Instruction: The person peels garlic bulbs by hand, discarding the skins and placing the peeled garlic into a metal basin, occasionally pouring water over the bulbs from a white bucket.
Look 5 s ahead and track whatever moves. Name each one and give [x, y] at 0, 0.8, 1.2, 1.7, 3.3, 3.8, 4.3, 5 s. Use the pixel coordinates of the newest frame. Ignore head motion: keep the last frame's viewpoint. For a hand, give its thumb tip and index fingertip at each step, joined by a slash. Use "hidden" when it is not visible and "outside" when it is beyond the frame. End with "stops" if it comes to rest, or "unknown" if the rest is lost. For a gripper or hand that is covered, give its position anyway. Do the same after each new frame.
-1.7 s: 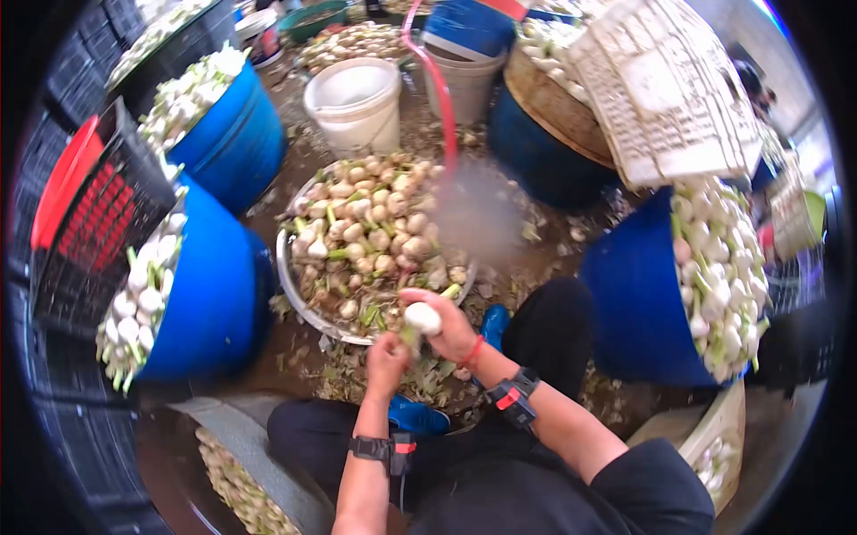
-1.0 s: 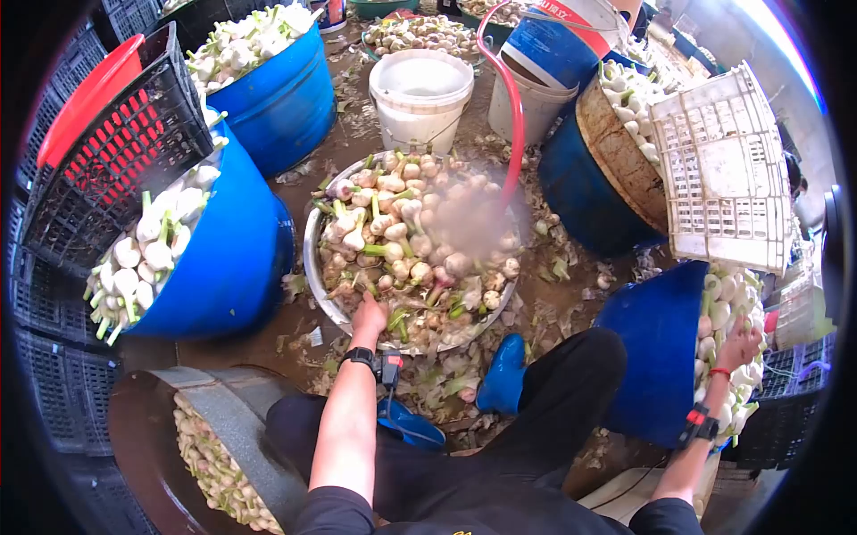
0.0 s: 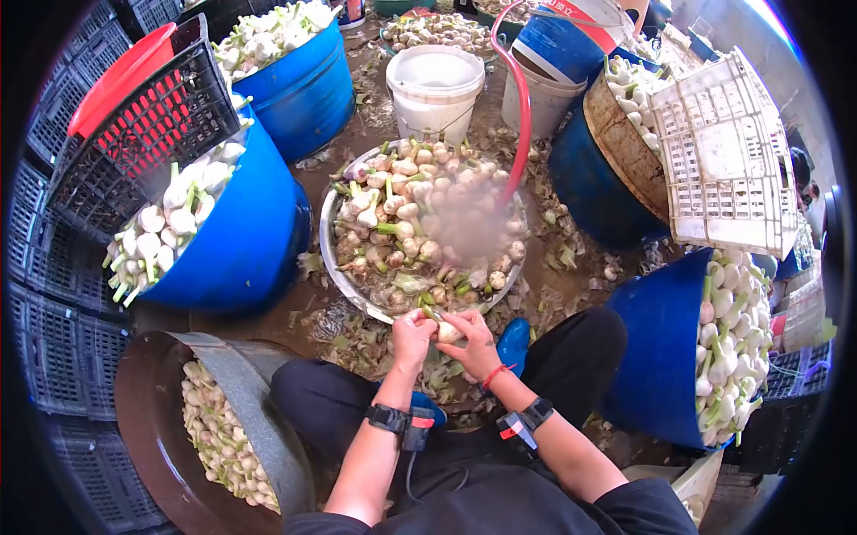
garlic bulb with green stem: [447, 330] [455, 327] [457, 326] [453, 326] [384, 334] hidden hidden hidden
left hand: [434, 320]/[437, 313] [429, 321]/[429, 313] [437, 326]/[437, 324] [433, 321]/[437, 320] [420, 332]/[421, 323] [417, 287]/[399, 282] [429, 312]/[430, 309] [434, 322]/[432, 315]
right hand: [443, 344]/[447, 316] [452, 339]/[451, 317] [449, 335]/[448, 315] [452, 322]/[456, 318] [396, 320]/[393, 316] [428, 322]/[430, 315] [447, 341]/[451, 314] [461, 317]/[441, 325]

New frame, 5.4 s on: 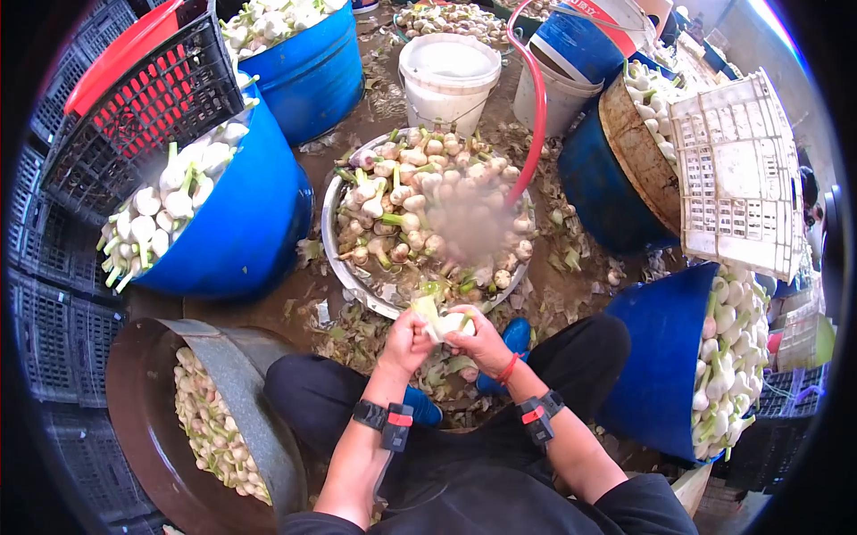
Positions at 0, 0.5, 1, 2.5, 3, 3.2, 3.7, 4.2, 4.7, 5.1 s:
small garlic bulb: hidden hidden hidden hidden [449, 312] [455, 320] [467, 322] [464, 322] [461, 334] [469, 332]
left hand: [425, 320]/[422, 317] [447, 329]/[445, 325] [448, 342]/[448, 343] [392, 287]/[388, 282] [448, 322]/[446, 305] [442, 320]/[441, 313] [438, 320]/[437, 317] [448, 327]/[448, 324] [447, 330]/[451, 332] [453, 334]/[451, 333]
right hand: [448, 334]/[450, 313] [458, 325]/[460, 308] [477, 312]/[464, 311] [750, 359]/[766, 356] [458, 317]/[456, 299] [458, 326]/[459, 306] [478, 323]/[469, 307] [464, 329]/[460, 307] [454, 346]/[454, 316] [460, 346]/[462, 322]

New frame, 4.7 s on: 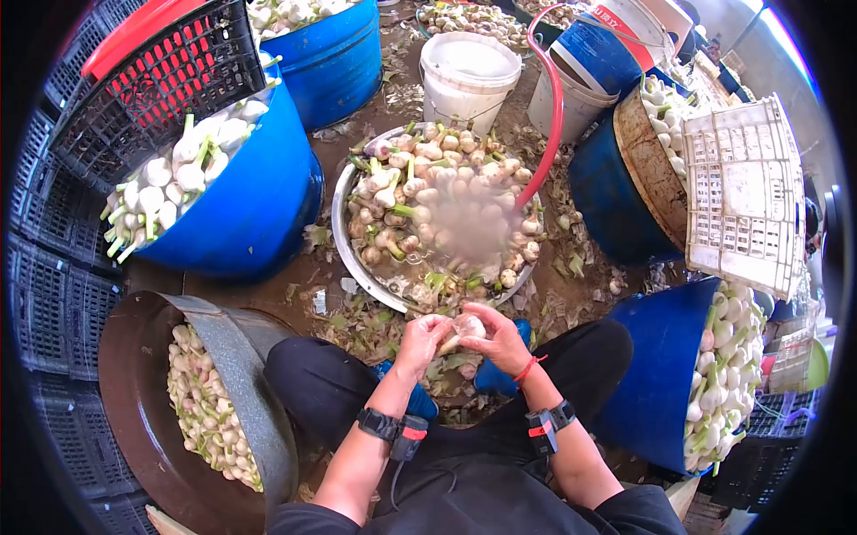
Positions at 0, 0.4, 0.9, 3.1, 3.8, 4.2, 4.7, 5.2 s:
small garlic bulb: [469, 328] [477, 326] [480, 314] hidden hidden hidden hidden hidden
garlic bulb with green stem: hidden hidden hidden hidden [456, 316] [469, 312] [483, 304] [292, 342]
left hand: [454, 323]/[458, 325] [461, 326]/[458, 326] [438, 314]/[445, 313] [451, 280]/[450, 275] [450, 305]/[449, 298] [441, 306]/[443, 301] [465, 340]/[462, 332] [415, 288]/[408, 268]
right hand: [462, 339]/[464, 309] [467, 340]/[471, 315] [483, 318]/[474, 302] [441, 308]/[448, 279] [476, 299]/[449, 314] [457, 321]/[458, 309] [495, 288]/[475, 285] [327, 326]/[318, 317]

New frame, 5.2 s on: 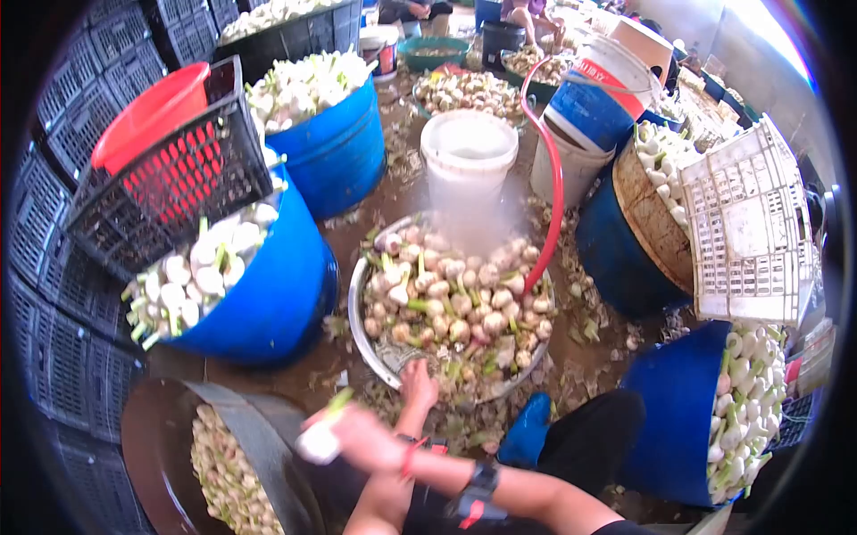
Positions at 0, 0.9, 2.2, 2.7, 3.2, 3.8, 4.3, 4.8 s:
garlic bulb with green stem: hidden [465, 381] [487, 403] [498, 396] [555, 378] hidden hidden hidden
left hand: [432, 379]/[425, 360] [452, 376]/[456, 375] [461, 405]/[459, 399] [474, 424]/[474, 425] [452, 370]/[447, 363] [411, 353]/[402, 353] [471, 394]/[472, 388] [473, 404]/[473, 395]
right hand: [350, 428]/[342, 419] [462, 398]/[465, 369] [486, 398]/[480, 386] [507, 386]/[493, 382] [583, 370]/[574, 367] [782, 385]/[788, 388] [471, 418]/[482, 388] [497, 398]/[477, 400]

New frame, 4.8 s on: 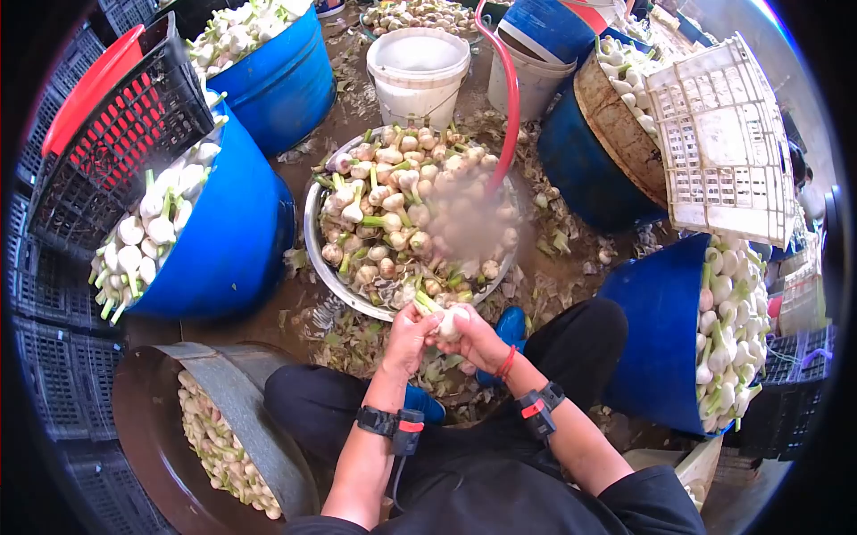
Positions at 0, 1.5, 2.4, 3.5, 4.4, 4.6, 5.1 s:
garlic bulb with green stem: [451, 322] [468, 299] hidden hidden hidden hidden hidden
garlic bulb with green stem: hidden hidden hidden [446, 312] [454, 321] [458, 299] [469, 306]
left hand: [436, 315]/[435, 306] [455, 308]/[451, 307] [386, 286]/[378, 272] [420, 304]/[420, 300] [430, 308]/[426, 298] [439, 348]/[441, 331] [445, 349]/[445, 353]
right hand: [462, 307]/[441, 312] [484, 283]/[466, 287] [673, 281]/[671, 272] [447, 317]/[439, 302] [449, 313]/[441, 302] [463, 290]/[453, 279] [480, 287]/[468, 287]

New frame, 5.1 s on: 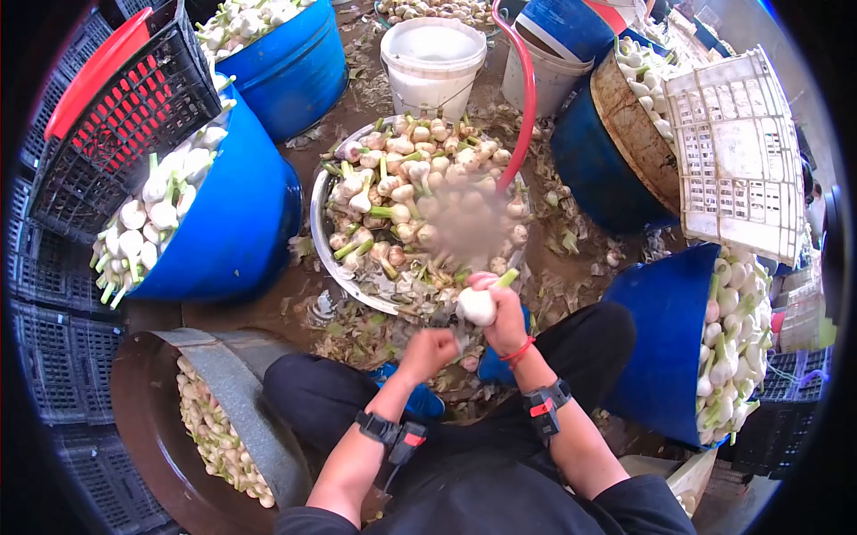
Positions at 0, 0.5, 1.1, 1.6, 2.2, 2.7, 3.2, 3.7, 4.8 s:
garlic bulb with green stem: [477, 305] [487, 294] [703, 289] hidden hidden hidden hidden hidden hidden
garlic bulb with green stem: hidden hidden hidden hidden [445, 306] [445, 312] [458, 314] [463, 299] hidden
left hand: [449, 346]/[448, 351] [458, 301]/[460, 294] [381, 259]/[384, 243] [386, 269]/[383, 263] [430, 298]/[434, 296] [436, 309]/[437, 299] [439, 304]/[435, 305] [446, 317]/[443, 307] [433, 296]/[435, 288]
right hand: [489, 286]/[477, 285] [507, 283]/[489, 277] [710, 294]/[713, 298] [766, 335]/[780, 324] [439, 324]/[444, 291] [456, 304]/[439, 315] [458, 308]/[451, 289] [477, 280]/[462, 286] [436, 312]/[443, 282]

